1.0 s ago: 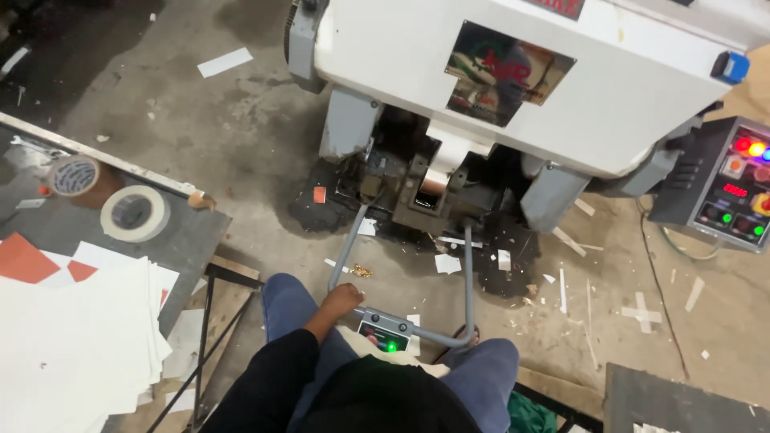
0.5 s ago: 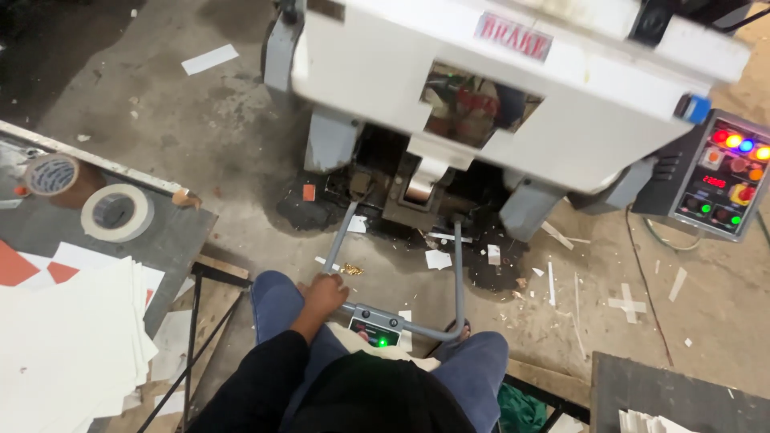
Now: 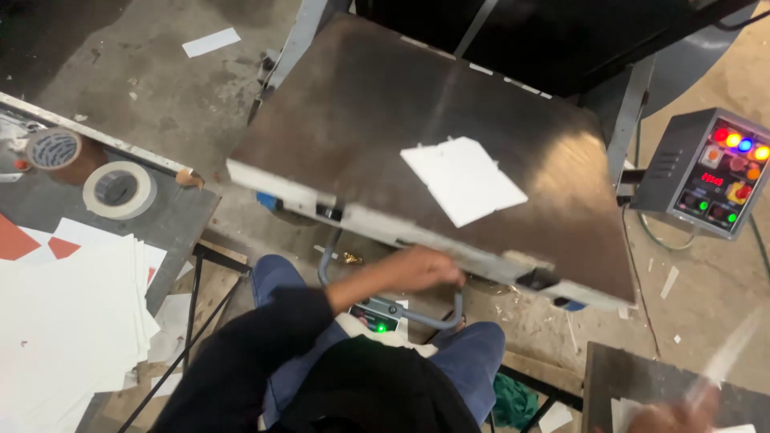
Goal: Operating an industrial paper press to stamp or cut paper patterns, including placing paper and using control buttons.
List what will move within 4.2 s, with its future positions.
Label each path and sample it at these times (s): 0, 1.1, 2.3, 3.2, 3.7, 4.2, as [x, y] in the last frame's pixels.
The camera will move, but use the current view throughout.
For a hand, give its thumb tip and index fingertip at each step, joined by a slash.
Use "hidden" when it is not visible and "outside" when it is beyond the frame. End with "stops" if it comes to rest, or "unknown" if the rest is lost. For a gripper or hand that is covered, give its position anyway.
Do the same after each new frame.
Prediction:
white paper sheet: [463, 180] [226, 233] [103, 306] stops
white paper sheet: [729, 354] [429, 218] hidden hidden [461, 188] [362, 272]
white paper sheet: hidden hidden outside outside [600, 299] [437, 230]
left hand: [450, 272]/[455, 276] [201, 271]/[208, 252] [335, 296]/[331, 282] [355, 290]/[355, 285] [455, 277]/[460, 265] [339, 294]/[352, 283]
right hand: [644, 379]/[667, 352] [433, 263]/[412, 247] [573, 187]/[553, 177] outside [571, 349]/[579, 322] [438, 273]/[424, 254]

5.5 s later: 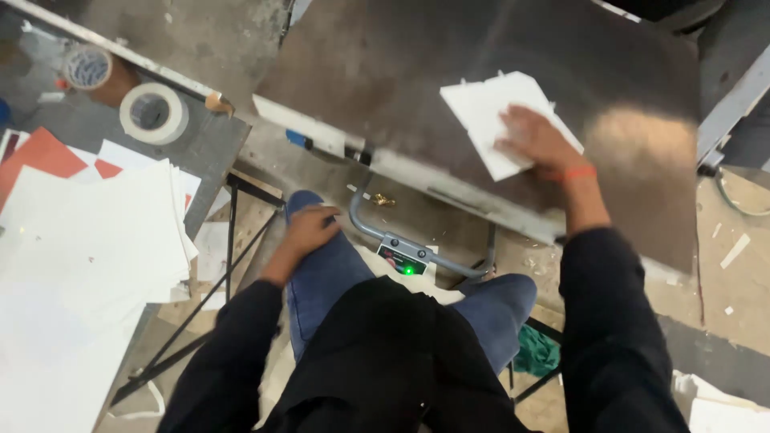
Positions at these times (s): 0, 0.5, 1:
left hand: [339, 230]/[336, 216] [392, 237]/[390, 234] [351, 200]/[341, 200]
right hand: [496, 148]/[501, 114] [590, 319]/[590, 307] outside

